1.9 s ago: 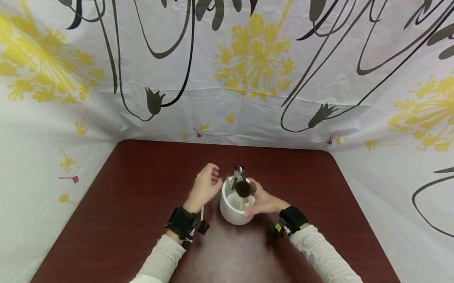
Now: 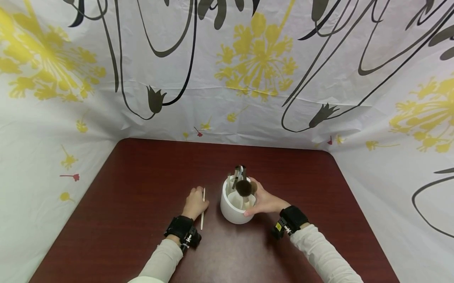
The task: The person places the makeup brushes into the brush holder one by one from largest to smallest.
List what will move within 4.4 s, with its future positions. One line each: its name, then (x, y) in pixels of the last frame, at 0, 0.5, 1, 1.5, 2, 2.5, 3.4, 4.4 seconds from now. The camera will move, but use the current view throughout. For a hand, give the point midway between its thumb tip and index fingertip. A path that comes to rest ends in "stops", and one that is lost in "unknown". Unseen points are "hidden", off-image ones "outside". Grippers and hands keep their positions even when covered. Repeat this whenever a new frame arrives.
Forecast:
thin white makeup brush: (203, 208) (203, 209) (203, 206) (206, 200) (209, 191) (213, 184) (220, 174) (226, 181)
left hand: (207, 198) (208, 199) (208, 196) (212, 188) (213, 180) (216, 174) (220, 164) (227, 172)

